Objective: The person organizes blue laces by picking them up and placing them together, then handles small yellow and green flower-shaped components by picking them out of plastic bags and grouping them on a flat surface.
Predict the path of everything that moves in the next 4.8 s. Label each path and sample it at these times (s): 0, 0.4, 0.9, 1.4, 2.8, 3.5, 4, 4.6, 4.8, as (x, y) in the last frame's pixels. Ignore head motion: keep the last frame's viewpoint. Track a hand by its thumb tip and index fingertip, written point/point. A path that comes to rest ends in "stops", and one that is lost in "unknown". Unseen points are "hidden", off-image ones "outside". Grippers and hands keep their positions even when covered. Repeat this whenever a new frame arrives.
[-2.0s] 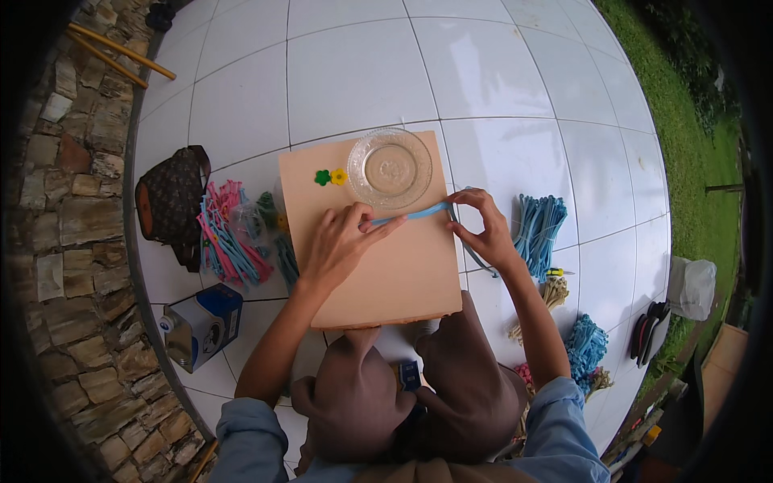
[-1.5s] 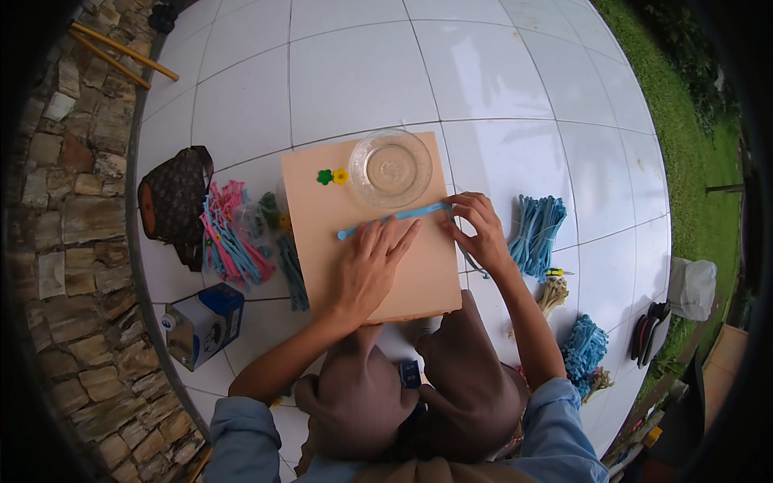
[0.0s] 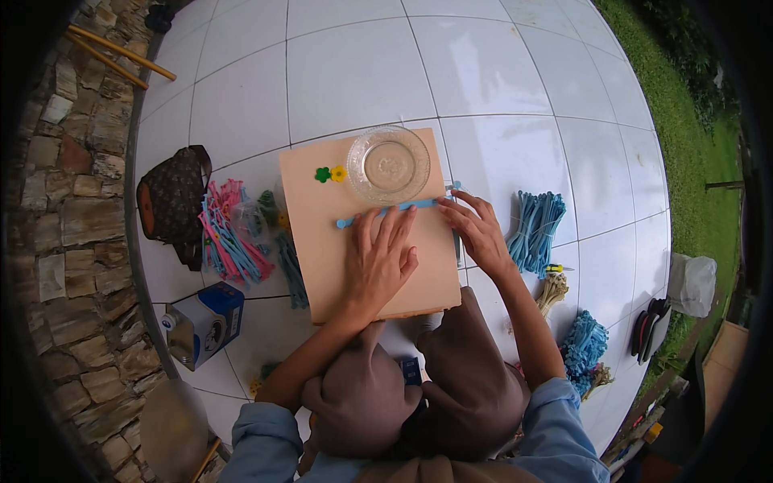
knotted blue lace strap: (428, 203) (420, 204) (414, 205) (418, 205) (438, 207) (620, 352) outside (567, 476) (537, 467)
left hand: (409, 250)/(413, 209) (410, 247)/(406, 208) (416, 245)/(404, 209) (417, 246)/(408, 209) (403, 243)/(402, 220) (575, 360)/(559, 325) outside outside/(452, 470) outside/(432, 462)
right hand: (455, 225)/(445, 205) (453, 225)/(430, 197) (436, 211)/(404, 172) (437, 205)/(413, 170) (462, 207)/(461, 181) (599, 359)/(726, 306) (508, 478)/outside (638, 477)/(704, 400) outside/(668, 431)

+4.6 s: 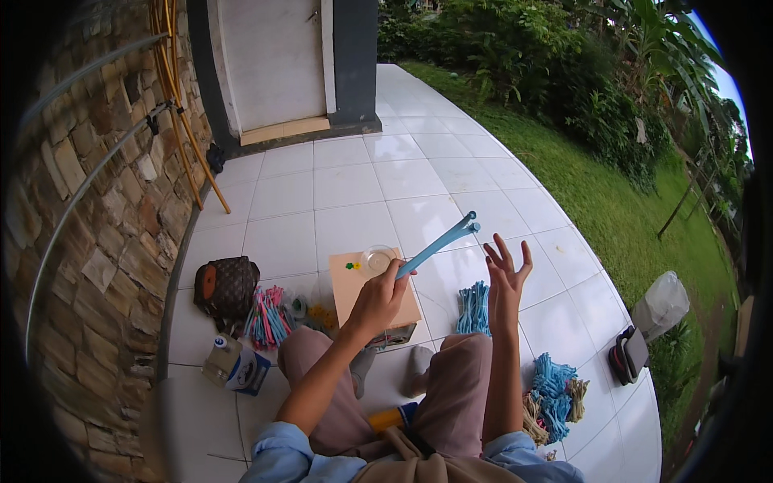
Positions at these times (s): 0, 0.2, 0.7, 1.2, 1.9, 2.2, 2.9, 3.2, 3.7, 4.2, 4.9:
knotted blue lace strap: (432, 249) (432, 265) (411, 296) (423, 293) (416, 281) (404, 289) (402, 287) (401, 287) (401, 288) (404, 288) (396, 290)
left hand: (408, 275)/(406, 273) (411, 286)/(402, 288) (418, 302)/(418, 309) (372, 255)/(383, 255) (378, 287)/(366, 288) (366, 299)/(357, 299) (367, 296)/(362, 294) (366, 296)/(359, 294) (366, 295)/(361, 293) (367, 301)/(380, 295) (373, 299)/(391, 288)
right hand: (493, 262)/(522, 241) (451, 268)/(472, 238) (426, 284)/(457, 248) (452, 281)/(450, 262) (425, 277)/(432, 250) (415, 286)/(418, 260) (415, 287)/(422, 257) (414, 286)/(425, 257) (413, 285)/(425, 258) (411, 286)/(424, 263) (416, 293)/(402, 288)

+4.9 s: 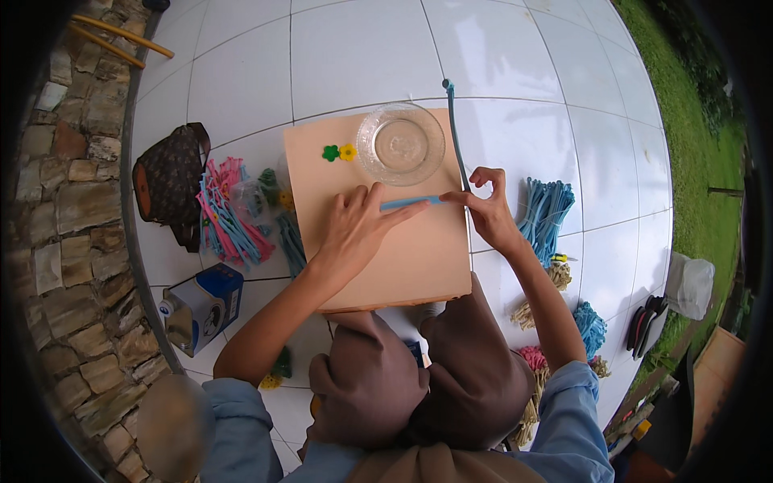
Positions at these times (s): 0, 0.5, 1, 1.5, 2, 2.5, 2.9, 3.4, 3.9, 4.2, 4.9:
knotted blue lace strap: (435, 199) (432, 200) (439, 198) (438, 199) (441, 200) (432, 199) (447, 187) (446, 199) (527, 349) (309, 419) (284, 260)
left hand: (386, 220)/(425, 201) (386, 219)/(424, 201) (387, 220)/(426, 200) (388, 219)/(428, 199) (390, 219)/(430, 198) (386, 218)/(423, 201) (390, 220)/(425, 199) (380, 221)/(407, 204) (285, 314)/(258, 286) (129, 312)/(124, 310) (266, 237)/(289, 233)
right hand: (469, 202)/(446, 195) (469, 200)/(442, 197) (468, 181)/(422, 152) (462, 176)/(420, 149) (469, 184)/(437, 158) (473, 197)/(444, 197) (475, 199)/(444, 197) (469, 199)/(478, 193) (547, 319)/(641, 264) (456, 446)/outside (271, 232)/(268, 209)

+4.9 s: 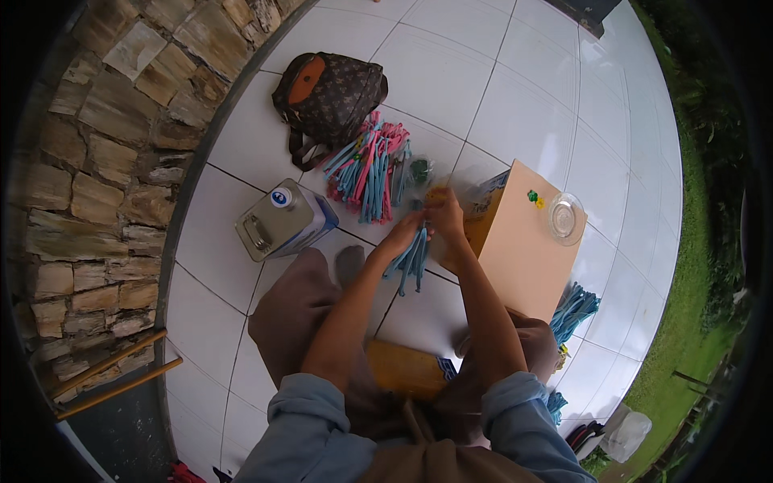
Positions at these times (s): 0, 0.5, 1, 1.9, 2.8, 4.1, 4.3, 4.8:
clear plastic bag of yellow flowers: (440, 185) (440, 185) (440, 185) (440, 185) (460, 238) (502, 235) (508, 234) (503, 263)
left hand: (425, 209)/(435, 219) (413, 214)/(412, 207) (449, 180)/(449, 180) (465, 175)/(465, 172) (470, 228)/(465, 232) (497, 202)/(508, 205) (506, 208)/(519, 209) (513, 240)/(524, 235)
right hand: (426, 208)/(435, 190) (429, 226)/(436, 215) (453, 250)/(453, 237) (490, 209)/(489, 201) (490, 207)/(510, 184) (537, 235)/(537, 216) (552, 237)/(546, 217) (543, 255)/(569, 234)

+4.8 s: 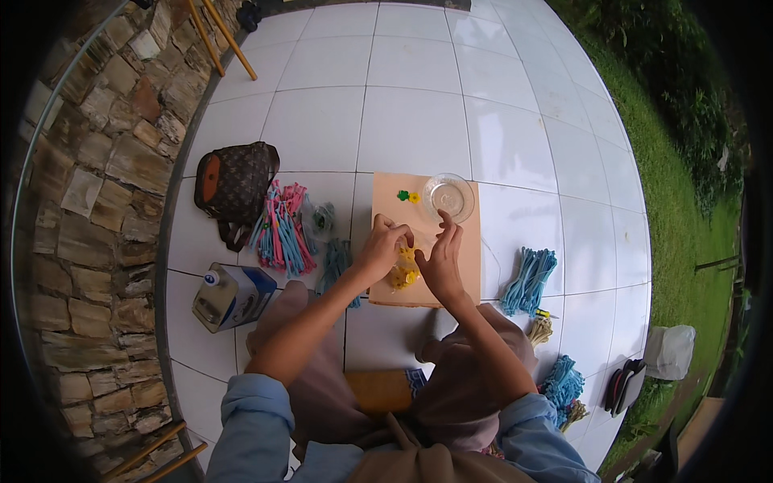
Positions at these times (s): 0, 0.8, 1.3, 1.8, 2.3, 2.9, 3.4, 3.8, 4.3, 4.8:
clear plastic bag of yellow flowers: (403, 266) (404, 264) (402, 266) (404, 267) (407, 254) (394, 252) (396, 244) stops
small yellow flower piece: hidden hidden hidden hidden hidden hidden (423, 223) (430, 222) (458, 236) (469, 238)
small yellow flower piece: hidden hidden hidden hidden hidden hidden (408, 211) (426, 218) (461, 234) (481, 238)
left hand: (401, 241)/(408, 233) (395, 251)/(401, 227) (389, 245)/(402, 226) (396, 246)/(402, 226) (401, 244)/(410, 221) (398, 241)/(403, 228) (416, 222)/(417, 214) (423, 224)/(421, 221) (448, 238)/(445, 237) (461, 239)/(461, 242)
right hand: (431, 243)/(442, 212) (415, 249)/(410, 235) (409, 250)/(410, 234) (411, 247)/(411, 231) (421, 238)/(440, 219) (412, 241)/(429, 225) (430, 214)/(456, 206) (433, 218)/(455, 209) (459, 249)/(465, 240) (473, 239)/(489, 225)

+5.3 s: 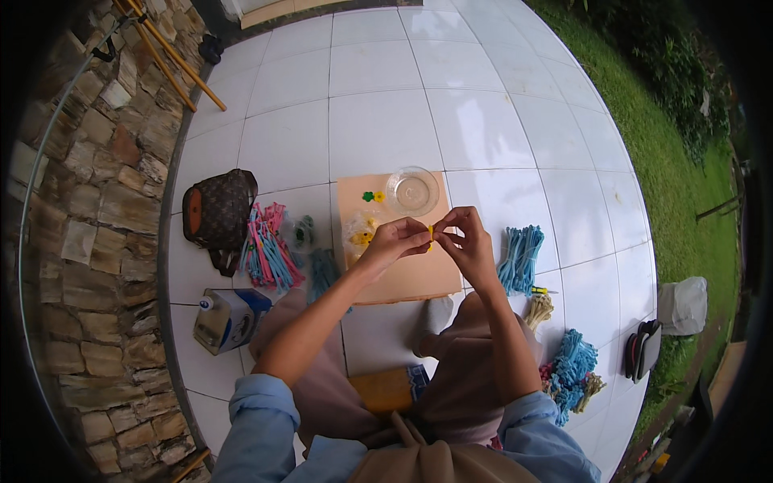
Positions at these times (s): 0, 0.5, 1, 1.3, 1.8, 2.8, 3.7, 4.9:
clear plastic bag of yellow flowers: (360, 237) (360, 237) (360, 237) (360, 237) (364, 241) (357, 250) (363, 258) (350, 247)
small yellow flower piece: (431, 232) (437, 230) (417, 240) (419, 242) stops
small yellow flower piece: (430, 234) (418, 271) (395, 281) (389, 278) stops
small yellow flower piece: hidden hidden hidden hidden hidden hidden (384, 243) (415, 234)
left hand: (426, 232)/(429, 233) (414, 243)/(414, 243) (401, 259)/(396, 260) (347, 227)/(333, 229) (372, 251)/(359, 228) (359, 237)/(368, 211) (380, 233)/(383, 237) (344, 236)/(335, 217)
right hand: (436, 236)/(448, 218) (439, 231)/(455, 218) (427, 252)/(426, 236) (386, 221)/(385, 210) (379, 240)/(379, 223) (381, 234)/(385, 221) (393, 249)/(396, 242) (370, 234)/(379, 197)

